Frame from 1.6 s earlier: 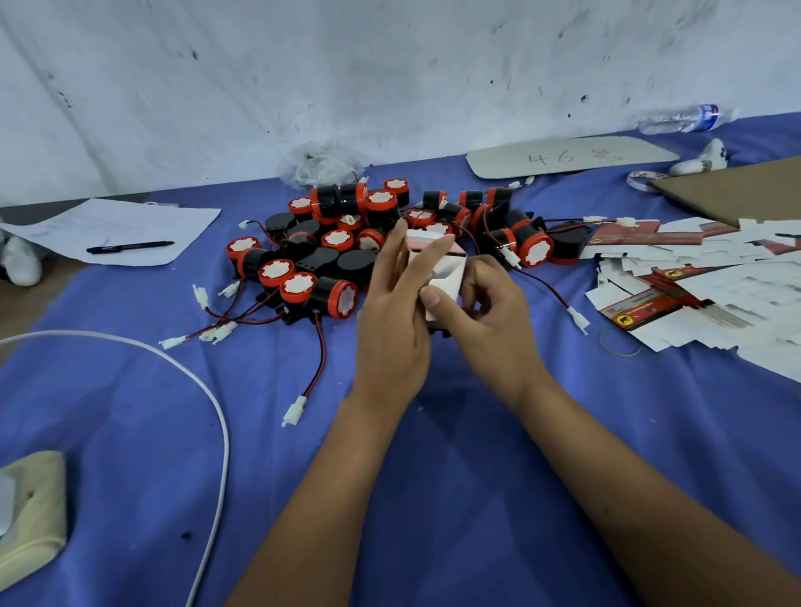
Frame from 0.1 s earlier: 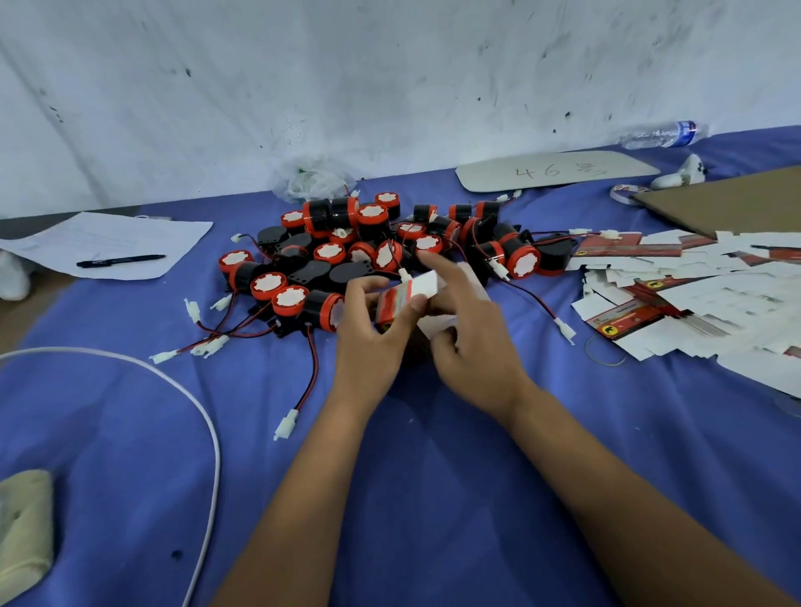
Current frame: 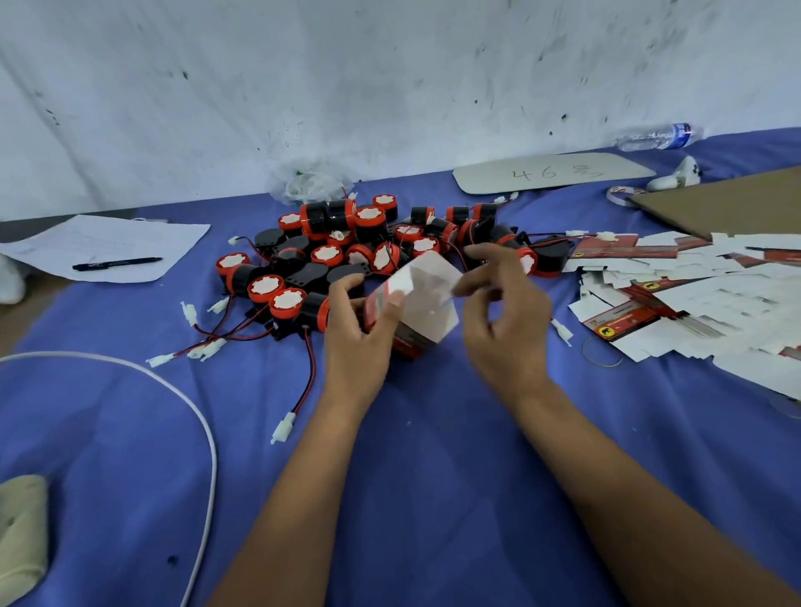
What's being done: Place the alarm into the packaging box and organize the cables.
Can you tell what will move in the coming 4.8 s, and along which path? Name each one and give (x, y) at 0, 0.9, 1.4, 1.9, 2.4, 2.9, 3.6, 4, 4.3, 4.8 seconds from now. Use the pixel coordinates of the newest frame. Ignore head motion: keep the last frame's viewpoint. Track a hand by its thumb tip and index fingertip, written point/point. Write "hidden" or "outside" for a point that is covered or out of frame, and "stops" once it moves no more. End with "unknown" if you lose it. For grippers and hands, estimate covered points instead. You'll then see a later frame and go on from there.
red and white packaging box: (416, 307) (404, 328) (403, 361) (397, 323) (412, 326) (402, 320) (404, 327) (417, 322) (420, 324) (410, 319)
red and black wired alarm: (522, 259) (529, 222) (384, 304) (396, 327) (406, 330) hidden hidden (413, 329) stops
left hand: (394, 290)/(371, 277) (374, 327)/(387, 301) (378, 334)/(387, 306) (378, 316)/(396, 304) (385, 323)/(394, 301) (399, 328)/(408, 313) (397, 342)/(408, 298) (415, 320)/(399, 300) (418, 319)/(403, 296) (422, 317)/(406, 302)
right hand: (481, 292)/(466, 253) (526, 208)/(520, 215) (361, 338)/(377, 287) (399, 321)/(413, 308) (462, 307)/(461, 303) (408, 313)/(410, 308) (403, 320)/(401, 316) (460, 299)/(440, 282) (432, 289)/(425, 281) (430, 284)/(425, 283)

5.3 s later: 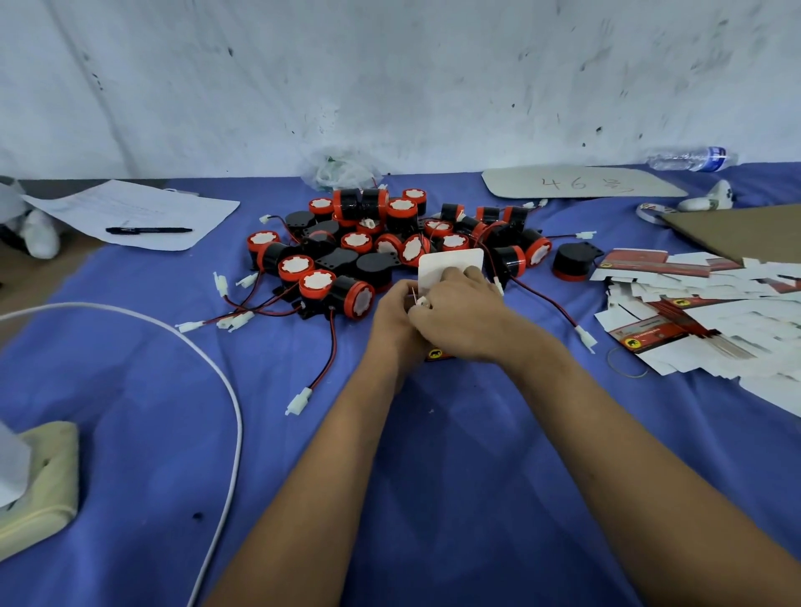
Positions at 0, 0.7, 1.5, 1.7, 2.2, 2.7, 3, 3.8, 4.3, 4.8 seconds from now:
red and white packaging box: (441, 300) (446, 309) (450, 309) (451, 311) (453, 307) (454, 307) (454, 305) (469, 313) (470, 312) (459, 316)
left hand: (422, 309)/(425, 298) (447, 316)/(446, 299) (428, 333)/(443, 307) (433, 332)/(448, 305) (431, 328)/(444, 296) (436, 307)/(449, 296) (440, 312)/(446, 306) (451, 322)/(463, 291) (453, 322)/(464, 287) (423, 309)/(451, 287)
right hand: (418, 307)/(430, 308) (432, 294)/(439, 301) (444, 309)/(431, 319) (442, 314)/(431, 319) (441, 313)/(429, 315) (454, 310)/(449, 317) (462, 306)/(451, 301) (463, 307)/(450, 319) (459, 309)/(461, 315) (492, 286)/(477, 296)

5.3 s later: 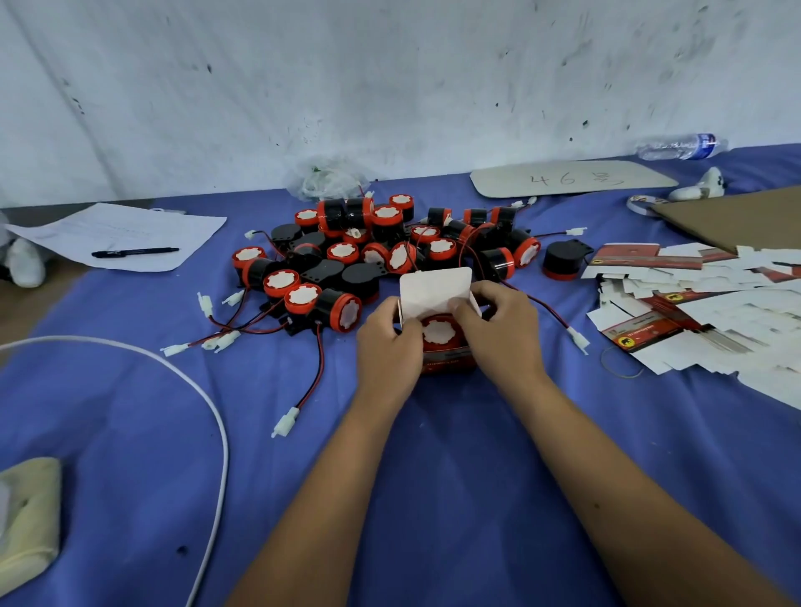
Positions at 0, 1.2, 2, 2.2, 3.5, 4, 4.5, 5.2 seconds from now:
red and white packaging box: (438, 328) (443, 329) (444, 300) (441, 297) (416, 321) (428, 308) stops
red and black wired alarm: (439, 333) (443, 334) hidden hidden (412, 320) hidden hidden (438, 324)
left hand: (410, 321)/(426, 311) (410, 324)/(419, 321) (451, 318)/(447, 321) (454, 317)/(446, 312) (360, 295)/(380, 277) (414, 324)/(426, 315) (424, 324)/(430, 306) (428, 333)/(428, 311)
right hand: (459, 296)/(451, 293) (474, 329)/(459, 304) (456, 311)/(446, 296) (460, 308)/(445, 291) (439, 294)/(430, 305) (435, 305)/(428, 308) (435, 325)/(422, 309) (443, 331)/(421, 317)

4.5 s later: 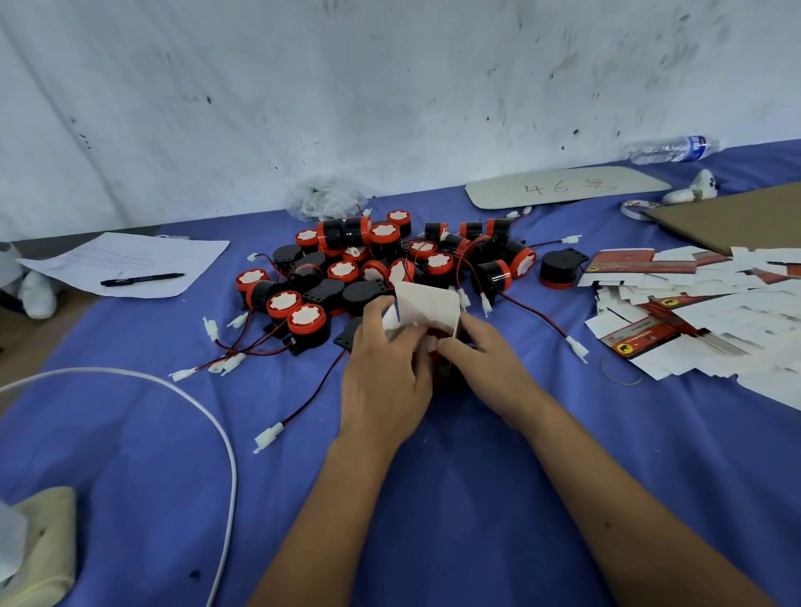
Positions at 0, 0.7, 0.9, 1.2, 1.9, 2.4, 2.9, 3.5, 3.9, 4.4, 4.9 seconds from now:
red and white packaging box: (428, 325) (429, 324) (429, 322) (434, 322) (434, 347) (436, 359) (431, 358) (431, 360) (429, 364) (425, 362) (423, 357)
red and black wired alarm: hidden (437, 339) (435, 342) (431, 346) (424, 356) hidden hidden hidden hidden hidden hidden
left hand: (424, 340)/(428, 322) (427, 348)/(427, 327) (426, 349)/(428, 326) (420, 349)/(431, 328) (380, 323)/(400, 322) (403, 349)/(415, 343) (394, 363)/(413, 340) (420, 359)/(419, 334) (428, 376)/(423, 339) (427, 383)/(424, 336) (435, 378)/(418, 328)
right hand: (434, 340)/(421, 325) (442, 346)/(420, 333) (439, 337)/(418, 322) (447, 334)/(430, 342) (445, 336)/(439, 317) (449, 334)/(431, 332) (456, 346)/(429, 335) (428, 377)/(428, 348) (428, 377)/(429, 348) (426, 378)/(423, 342) (434, 357)/(409, 335)

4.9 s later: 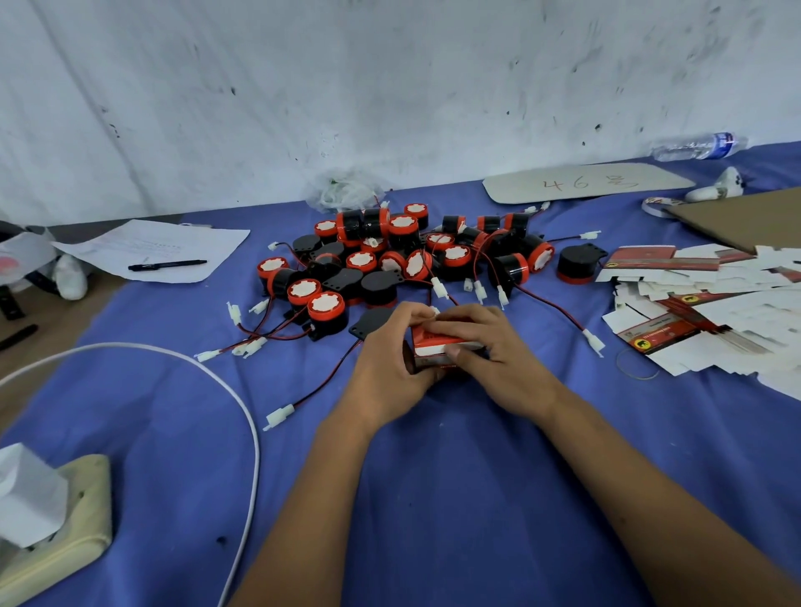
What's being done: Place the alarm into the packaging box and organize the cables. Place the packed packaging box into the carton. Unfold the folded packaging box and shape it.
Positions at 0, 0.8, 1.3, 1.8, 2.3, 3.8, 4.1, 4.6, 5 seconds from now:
left hand: (452, 366)/(437, 317) (427, 339)/(431, 335) (430, 346)/(430, 335) (433, 348)/(427, 342) (430, 353)/(423, 355) outside outside outside (634, 286)/(620, 276)
right hand: (451, 346)/(428, 324) (465, 339)/(460, 335) (456, 347)/(458, 339) (446, 345)/(434, 329) (459, 355)/(441, 336) outside outside outside (653, 292)/(656, 258)

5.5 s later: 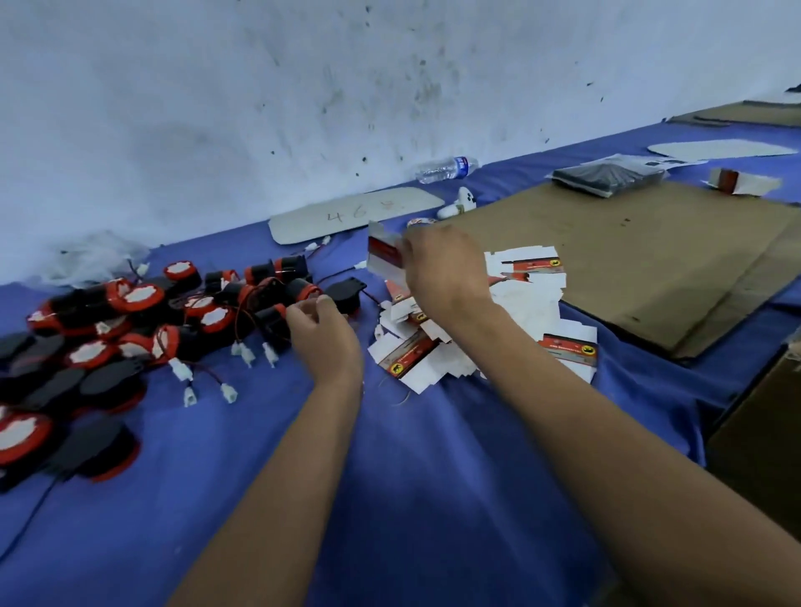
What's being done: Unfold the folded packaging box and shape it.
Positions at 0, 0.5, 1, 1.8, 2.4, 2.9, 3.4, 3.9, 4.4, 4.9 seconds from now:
red and white packaging box: (390, 255) (189, 398) (166, 415) (139, 433) (133, 470) (220, 373) (178, 428) (161, 425) (132, 421) (161, 404)
left hand: (319, 300)/(325, 302) (151, 427)/(125, 389) (123, 454)/(113, 413) (85, 454)/(82, 426) (89, 480)/(105, 447) (132, 473)/(102, 376) (191, 476)/(84, 361) (133, 430)/(99, 372) (83, 414)/(70, 380) (103, 421)/(98, 377)
right hand: (413, 243)/(409, 247) (230, 355)/(222, 359) (136, 455)/(219, 348) (126, 514)/(116, 374) (121, 579)/(103, 391) (196, 359)/(170, 391) (155, 389)/(125, 436) (145, 434)/(144, 366) (135, 471)/(133, 374) (135, 444)/(155, 375)

